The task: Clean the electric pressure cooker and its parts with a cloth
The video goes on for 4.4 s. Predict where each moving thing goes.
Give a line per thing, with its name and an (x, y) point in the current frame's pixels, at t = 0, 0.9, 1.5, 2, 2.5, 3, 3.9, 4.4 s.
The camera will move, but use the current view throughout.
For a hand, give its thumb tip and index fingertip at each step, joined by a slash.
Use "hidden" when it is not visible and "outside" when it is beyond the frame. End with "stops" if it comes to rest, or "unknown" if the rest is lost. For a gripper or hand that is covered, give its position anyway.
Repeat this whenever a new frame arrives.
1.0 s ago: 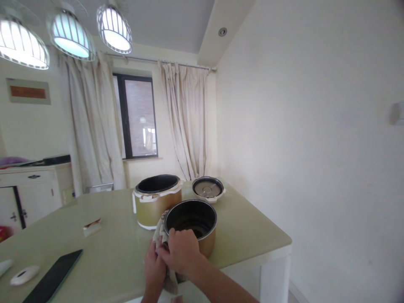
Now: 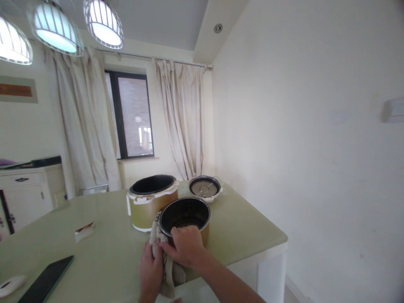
gold inner pot with black lining: (185, 222) (184, 222) (186, 222) (189, 222) (211, 219) (235, 207) (233, 204) (233, 204)
gray cleaning cloth: (164, 259) (164, 256) (159, 254) (166, 256) (164, 254) (166, 251) (180, 244) (188, 240)
left hand: (157, 242)/(160, 241) (158, 243)/(158, 238) (161, 247)/(159, 237) (161, 244)/(160, 235) (160, 242)/(152, 230) (159, 242)/(153, 232) (184, 217)/(184, 210) (166, 196)/(156, 198)
right hand: (162, 244)/(175, 238) (174, 239)/(182, 240) (159, 242)/(167, 239) (176, 244)/(187, 239) (200, 229)/(205, 234) (229, 208)/(231, 213) unknown

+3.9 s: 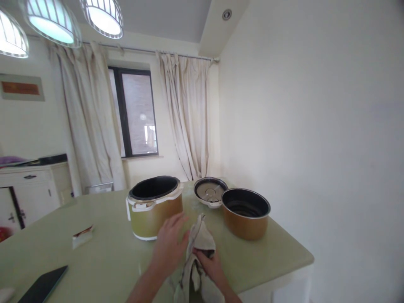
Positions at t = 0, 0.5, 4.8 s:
gold and white pressure cooker body: (155, 206) (159, 211) (168, 248)
gray cleaning cloth: (184, 260) (194, 255) (177, 215)
left hand: (189, 228)/(189, 219) (169, 202)/(159, 204) (144, 209)/(156, 199)

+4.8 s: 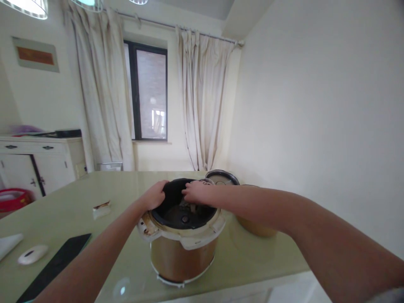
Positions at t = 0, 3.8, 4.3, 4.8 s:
gray cleaning cloth: (193, 203) hidden (185, 196) (198, 210)

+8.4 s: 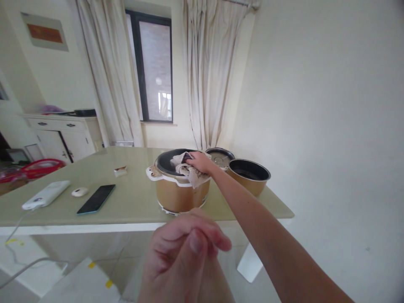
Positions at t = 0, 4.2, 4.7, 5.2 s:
left hand: (206, 233)/(220, 255) (172, 152)/(175, 153) (170, 152)/(174, 153) unknown
right hand: (186, 161)/(185, 160) (187, 177)/(182, 179) (199, 165)/(195, 168) (196, 171)/(190, 167)

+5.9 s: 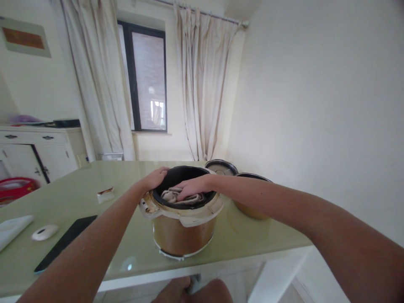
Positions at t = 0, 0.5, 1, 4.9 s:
gray cleaning cloth: (179, 197) (174, 187) (199, 197) (192, 192)
right hand: (179, 203)/(171, 204) (182, 184)/(184, 186) (193, 203)/(196, 197) (200, 201)/(191, 192)

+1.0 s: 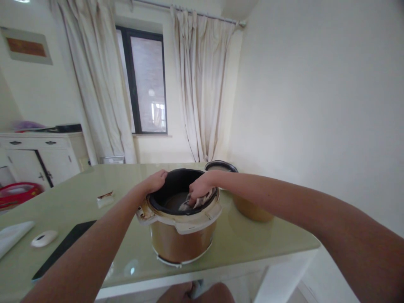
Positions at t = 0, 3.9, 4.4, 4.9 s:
gray cleaning cloth: (198, 200) (191, 195) (180, 194) (194, 199)
right hand: (192, 207)/(195, 201) (200, 205)/(190, 195) (189, 198)/(183, 199) (200, 206)/(200, 201)

